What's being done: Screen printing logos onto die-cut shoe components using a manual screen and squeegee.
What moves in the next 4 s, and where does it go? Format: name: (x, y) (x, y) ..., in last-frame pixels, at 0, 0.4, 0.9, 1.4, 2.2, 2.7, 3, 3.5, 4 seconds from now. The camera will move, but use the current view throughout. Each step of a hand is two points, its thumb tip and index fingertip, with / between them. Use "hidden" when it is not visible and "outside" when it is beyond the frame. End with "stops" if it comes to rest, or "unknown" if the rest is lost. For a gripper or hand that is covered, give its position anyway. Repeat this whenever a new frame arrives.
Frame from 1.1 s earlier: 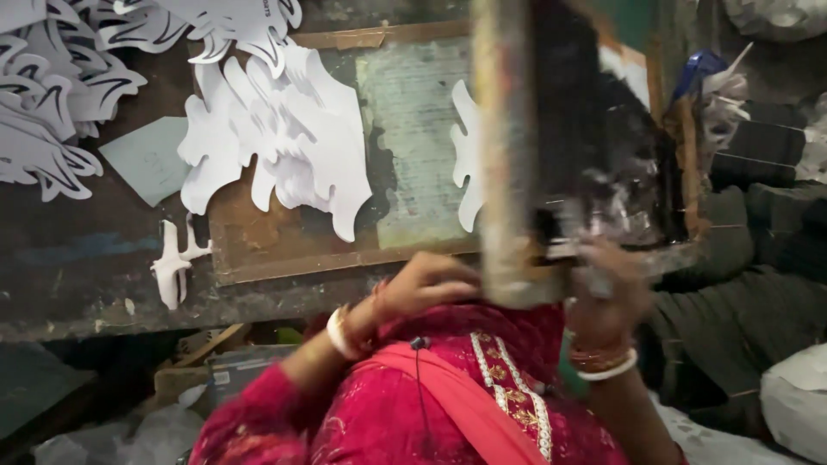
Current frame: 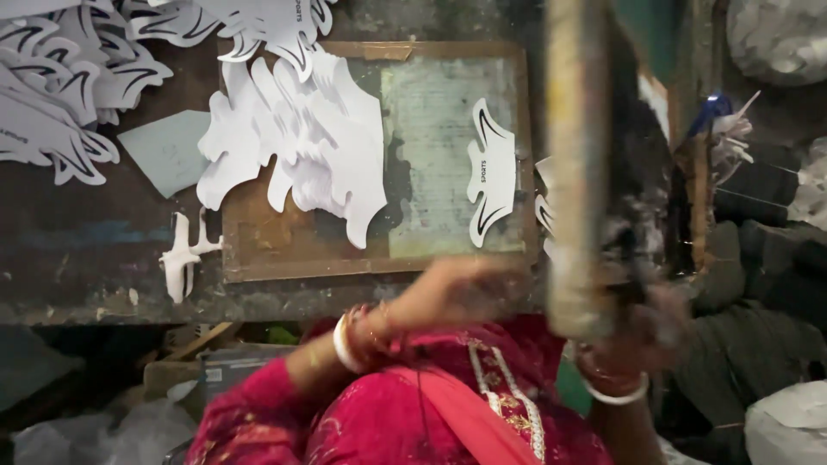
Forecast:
wooden screen printing frame: (610, 142) (659, 151) (695, 163) (690, 159) (703, 175) (703, 189) (665, 169) (560, 142) (565, 138)
small flat squeegee: (633, 282) (732, 291) hidden hidden (767, 281) (776, 288) (737, 268) (485, 158) (494, 254)
white die-cut shoe piece: (494, 171) (488, 172) (272, 11) stops
white die-cut shoe piece: (357, 149) (357, 149) (357, 149) (350, 146) (476, 141) (489, 161) (491, 164) hidden hidden
left hand: (493, 295)/(498, 263) (464, 139)/(464, 142) (409, 238)/(417, 211) (372, 216)/(365, 182) (482, 189)/(496, 172) (487, 216)/(504, 203) (490, 237)/(512, 225) (445, 300)/(422, 286) (443, 302)/(420, 287)
right hand: (616, 300)/(644, 288) (718, 322)/(746, 319) (699, 303)/(754, 318) (713, 290)/(792, 320) (766, 326)/(792, 321) (753, 334)/(794, 338) (724, 311)/(746, 304) (489, 164)/(482, 152) (502, 265)/(487, 251)

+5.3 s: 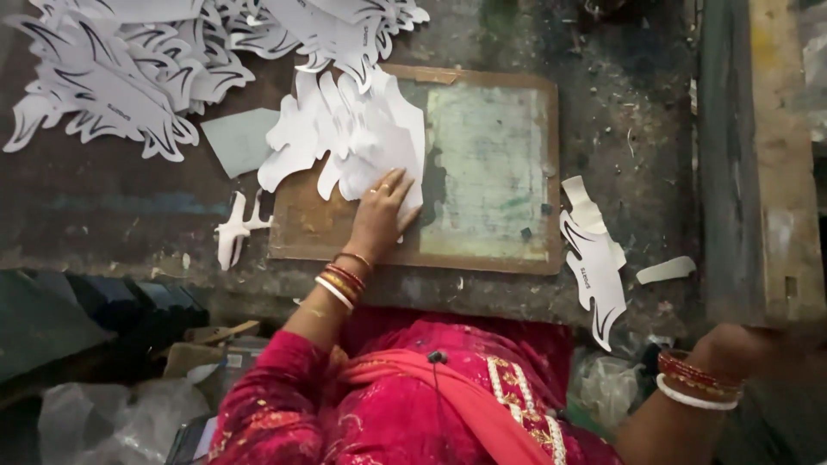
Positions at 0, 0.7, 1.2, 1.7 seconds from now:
wooden screen printing frame: (768, 152) (761, 196) (762, 200) (600, 170)
small flat squeegee: hidden outside outside (527, 256)
white die-cut shoe piece: (399, 147) (526, 161) (534, 182) hidden
left hand: (418, 203)/(411, 176) (527, 201)/(538, 189) (524, 235)/(541, 225) (484, 309)/(470, 293)
right hand: (777, 315)/(817, 300) outside outside (541, 270)/(533, 247)

